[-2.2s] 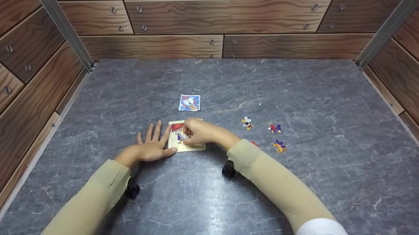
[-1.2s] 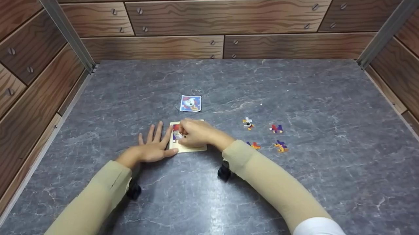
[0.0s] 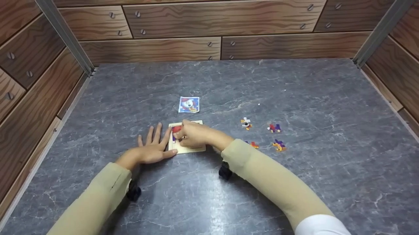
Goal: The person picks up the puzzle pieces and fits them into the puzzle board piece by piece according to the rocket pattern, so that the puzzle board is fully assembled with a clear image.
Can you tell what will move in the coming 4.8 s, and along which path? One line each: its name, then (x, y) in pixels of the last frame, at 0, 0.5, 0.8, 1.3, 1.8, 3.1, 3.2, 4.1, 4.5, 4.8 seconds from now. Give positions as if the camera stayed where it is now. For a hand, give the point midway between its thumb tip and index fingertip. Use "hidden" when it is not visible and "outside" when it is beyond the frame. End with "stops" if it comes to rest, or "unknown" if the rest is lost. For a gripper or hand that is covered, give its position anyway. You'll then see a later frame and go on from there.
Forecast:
white dog-face puzzle piece: (246, 123) (246, 123) (246, 123) (246, 123) (246, 123) (245, 123) (245, 123) (243, 118) (235, 120) (226, 122)
right hand: (185, 143) (193, 136) (207, 132) (229, 126) (248, 122) (253, 128) (253, 128) (251, 124) (243, 126) (234, 128)

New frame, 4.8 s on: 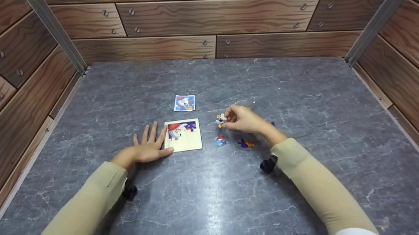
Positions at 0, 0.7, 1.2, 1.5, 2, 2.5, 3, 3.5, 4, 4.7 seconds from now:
white dog-face puzzle piece: (221, 120) (200, 125) (187, 130) (182, 133) stops
right hand: (230, 126) (209, 131) (197, 135) (193, 137) (194, 139) (193, 138) (192, 140) (192, 134) (202, 130) (219, 126)

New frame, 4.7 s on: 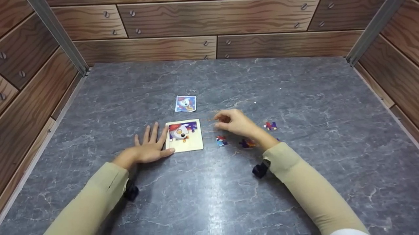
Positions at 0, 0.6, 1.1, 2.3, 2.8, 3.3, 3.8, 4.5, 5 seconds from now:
red and purple puzzle piece: (270, 125) (270, 125) (270, 125) (273, 126) (275, 127) (275, 126) (274, 123) (263, 118) (252, 118)
right hand: (220, 126) (238, 123) (255, 119) (280, 128) (282, 132) (281, 131) (281, 129) (270, 124) (258, 123)

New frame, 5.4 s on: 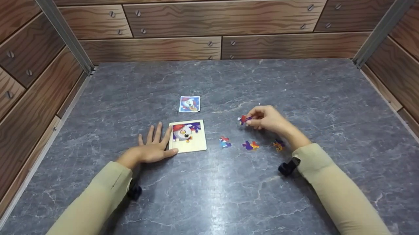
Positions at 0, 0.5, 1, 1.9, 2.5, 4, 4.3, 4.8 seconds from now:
red and purple puzzle piece: (244, 119) (229, 121) (215, 124) (195, 132) stops
right hand: (252, 125) (237, 126) (224, 128) (204, 134) (206, 133) (205, 137) (206, 141) (201, 136)

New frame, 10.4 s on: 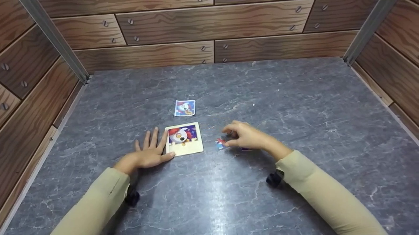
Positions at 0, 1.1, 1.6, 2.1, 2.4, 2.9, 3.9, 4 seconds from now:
light blue and red puzzle piece: (221, 144) (222, 143) (216, 138) (198, 139) (187, 142) (177, 146) (174, 148) (174, 149)
right hand: (229, 142) (230, 147) (225, 143) (209, 143) (199, 145) (188, 148) (184, 150) (182, 150)

